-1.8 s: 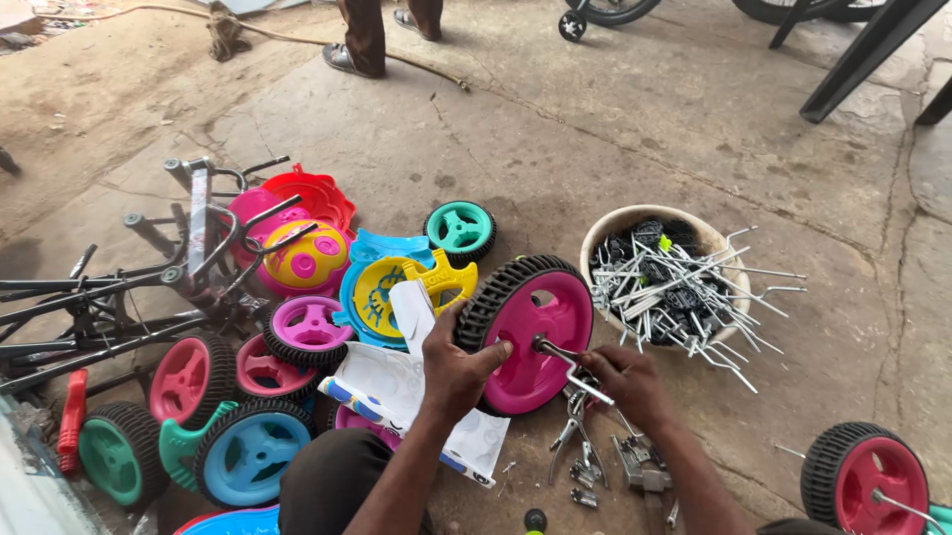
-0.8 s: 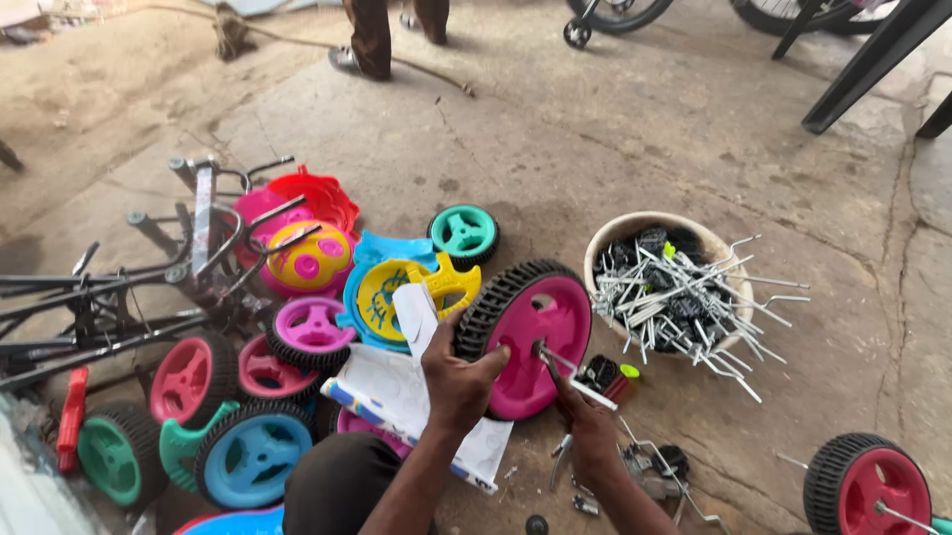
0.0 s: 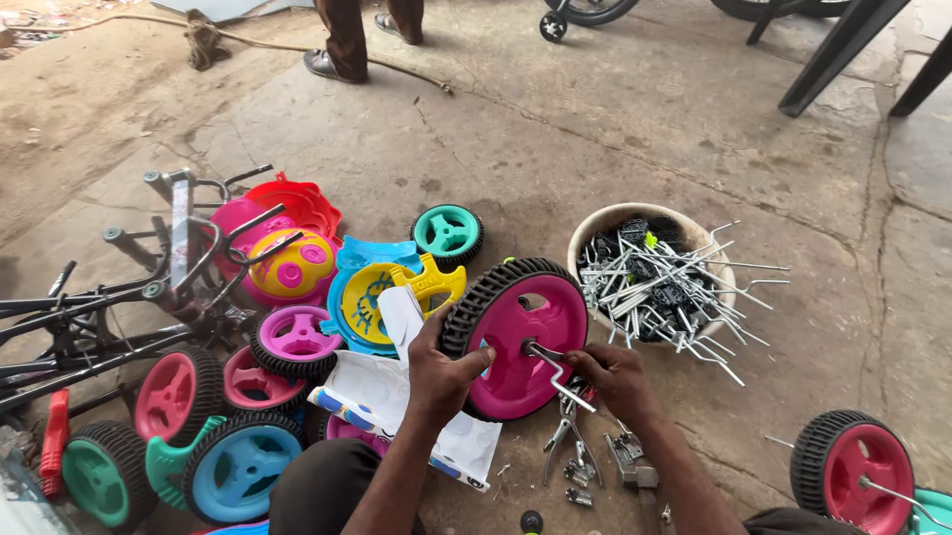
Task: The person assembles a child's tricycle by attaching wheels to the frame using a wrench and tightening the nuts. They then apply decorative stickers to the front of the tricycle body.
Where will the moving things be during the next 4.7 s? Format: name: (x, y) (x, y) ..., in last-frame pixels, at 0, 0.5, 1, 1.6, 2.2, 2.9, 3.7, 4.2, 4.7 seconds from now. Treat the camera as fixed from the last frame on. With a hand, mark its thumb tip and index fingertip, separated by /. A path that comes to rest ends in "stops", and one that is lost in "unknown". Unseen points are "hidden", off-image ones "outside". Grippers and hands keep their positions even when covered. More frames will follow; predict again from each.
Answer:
pink wheel with black tyre and metal crank axle: (518, 340) (507, 337) (508, 334) (483, 349) (434, 330) (799, 345) outside hidden hidden
left hand: (489, 352)/(466, 303) (482, 348)/(458, 308) (489, 350)/(459, 316) (478, 343)/(448, 309) (442, 322)/(413, 310) (809, 385)/(762, 299) (789, 487)/(770, 469) (683, 361)/(678, 351) (447, 351)/(445, 337)
right hand: (575, 354)/(568, 358) (553, 360)/(548, 372) (545, 371)/(533, 391) (558, 358)/(556, 384) (522, 404)/(530, 417) (880, 394)/(832, 373) outside (839, 410)/(790, 398) (444, 470)/(446, 432)

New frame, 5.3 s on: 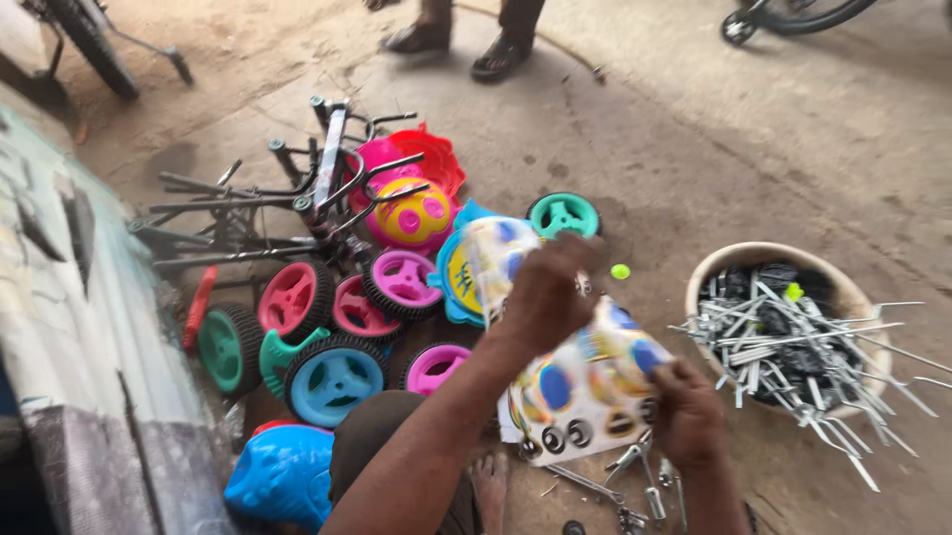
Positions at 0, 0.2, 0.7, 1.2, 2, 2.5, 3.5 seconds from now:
colourful sticker sheet with white backing: (565, 349) (629, 352) (698, 328) (702, 363) (643, 397) (644, 398) (610, 398)
yellow plastic tricycle backrest: (467, 279) (467, 279) (467, 279) (467, 279) (467, 279) (467, 279) (545, 298)
left hand: (595, 280)/(594, 241) (567, 252)/(541, 240) (646, 305)/(678, 345) (638, 341)/(697, 362) (676, 366)/(669, 370) (498, 275)/(505, 275) (518, 293)/(509, 272)
right hand: (644, 359)/(634, 347) (723, 384)/(706, 358) (792, 388)/(778, 367) (793, 409)/(805, 384) (637, 435)/(674, 374) (679, 405)/(680, 399) (639, 395)/(646, 387)

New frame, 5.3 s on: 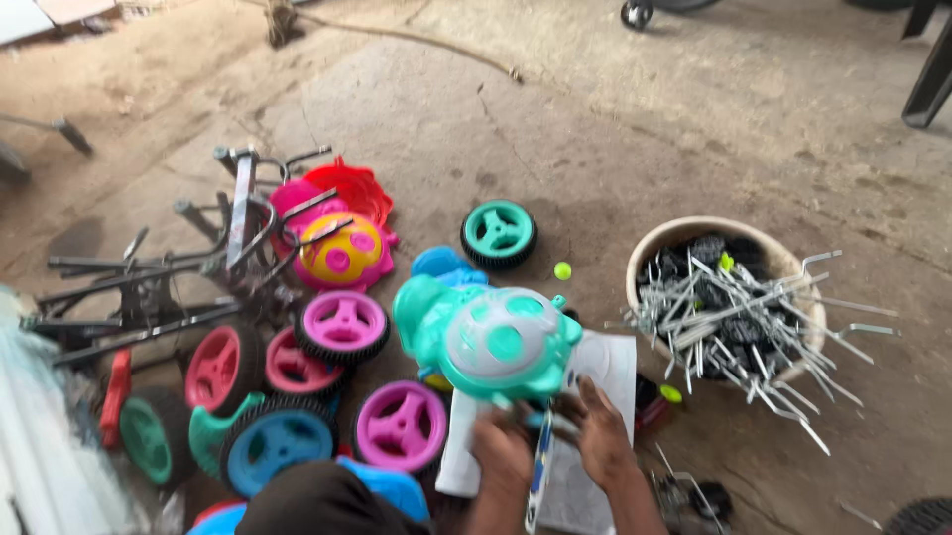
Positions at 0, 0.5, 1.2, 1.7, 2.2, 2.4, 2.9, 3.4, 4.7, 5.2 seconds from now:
colourful sticker sheet with white backing: (586, 431) (586, 431) (586, 431) (586, 431) (586, 431) (593, 438) (585, 428) (577, 405) (576, 428) (590, 415)
teal and grey cat-face tricycle panel: (491, 339) (570, 497) outside (546, 480) (516, 456) (513, 461) (502, 473) (509, 485) stops
blue cat-face tricycle panel: (446, 273) (464, 318) stops
left hand: (503, 376)/(507, 369) (541, 375)/(514, 329) (537, 443)/(519, 396) (479, 346)/(473, 351) (472, 367)/(443, 367) (489, 382)/(467, 386) (488, 405)/(488, 389) (560, 401)/(556, 388) (523, 382)/(532, 375) (547, 403)/(550, 383)
right hand: (586, 381)/(572, 377) (613, 383)/(603, 359) (570, 474)/(582, 407) (594, 396)/(581, 380) (594, 411)/(617, 408) (606, 429)/(643, 428) (590, 413)/(600, 411) (563, 460)/(563, 448) (643, 392)/(644, 380) (657, 388)/(662, 375)

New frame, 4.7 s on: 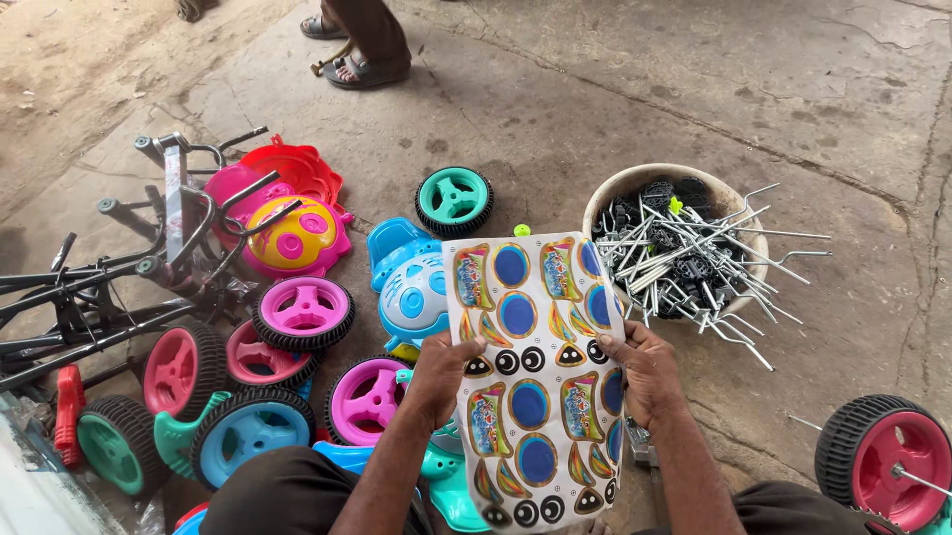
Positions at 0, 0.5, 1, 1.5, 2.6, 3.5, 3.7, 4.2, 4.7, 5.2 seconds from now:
colourful sticker sheet with white backing: (538, 379) (550, 365) (562, 377) (568, 384) (574, 362) (576, 360) (571, 365) (543, 329) (542, 323) (540, 338)
round black and white eye sticker: (533, 358) (548, 357) (556, 360) (566, 361) (575, 345) (582, 338) (579, 338) hidden hidden hidden
left hand: (485, 342)/(494, 335) (509, 359)/(512, 340) (516, 363)/(523, 343) (519, 365)/(526, 346) (504, 346)/(529, 343) (515, 350)/(523, 342) (513, 346)/(522, 339) (532, 330)/(538, 324) (553, 325)/(556, 321) (551, 333)/(549, 334)
right hand: (602, 337)/(603, 325) (614, 331)/(618, 319) (612, 330)/(616, 315) (616, 333)/(624, 317) (641, 323)/(650, 310) (647, 324)/(657, 312) (639, 328)/(650, 315) (549, 337)/(550, 324) (512, 326)/(512, 301) (542, 330)/(540, 318)

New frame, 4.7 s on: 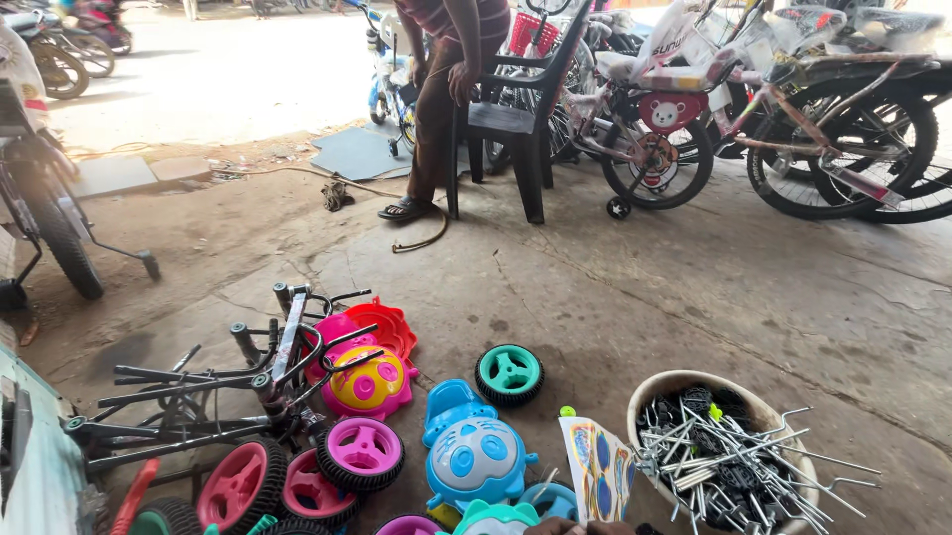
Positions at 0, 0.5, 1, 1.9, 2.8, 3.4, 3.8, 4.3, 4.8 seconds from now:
colourful sticker sheet with white backing: (598, 498) (594, 517) (573, 508) (582, 501) outside outside outside outside outside
round black and white eye sticker: hidden hidden hidden (565, 495) (584, 516) (598, 524) (598, 532) outside outside
left hand: (604, 510)/(606, 508) (600, 521)/(598, 523) (546, 490)/(557, 488) (513, 471)/(534, 463) outside/(578, 529) outside outside stops
right hand: (562, 508)/(562, 482) (591, 519)/(588, 507) (627, 499)/(634, 495) (638, 515)/(629, 486) outside/(658, 513) outside/(607, 523) outside outside outside/(620, 534)

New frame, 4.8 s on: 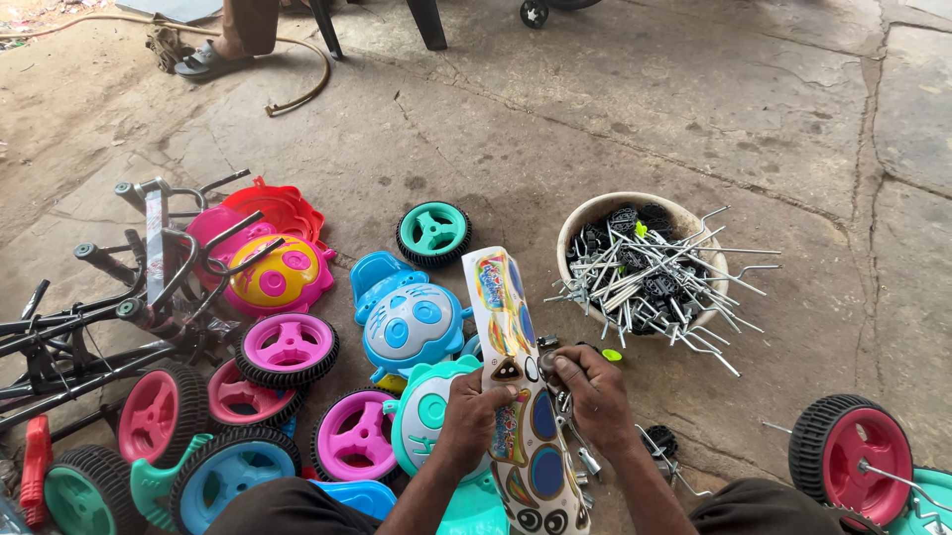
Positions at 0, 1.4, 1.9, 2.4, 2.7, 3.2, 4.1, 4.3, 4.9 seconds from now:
colourful sticker sheet with white backing: (521, 389) (592, 420) stops
round black and white eye sticker: (547, 363) (512, 370) (519, 377) (527, 385) (528, 406) (496, 366) (470, 384) (450, 416) (443, 415)
left hand: (514, 392)/(525, 381) (498, 371)/(496, 349) (491, 358)/(506, 355) (513, 376)/(515, 366) (521, 407)/(522, 400) (486, 374)/(488, 367) (426, 385)/(432, 387) (395, 406)/(382, 402) (415, 397)/(392, 408)
right hand: (561, 361)/(550, 359) (550, 378)/(546, 366) (542, 378)/(532, 380) (539, 389)/(537, 387) (539, 409)/(541, 404) (522, 381)/(514, 376) (473, 382)/(471, 389) (443, 406)/(446, 403) (441, 407)/(448, 407)

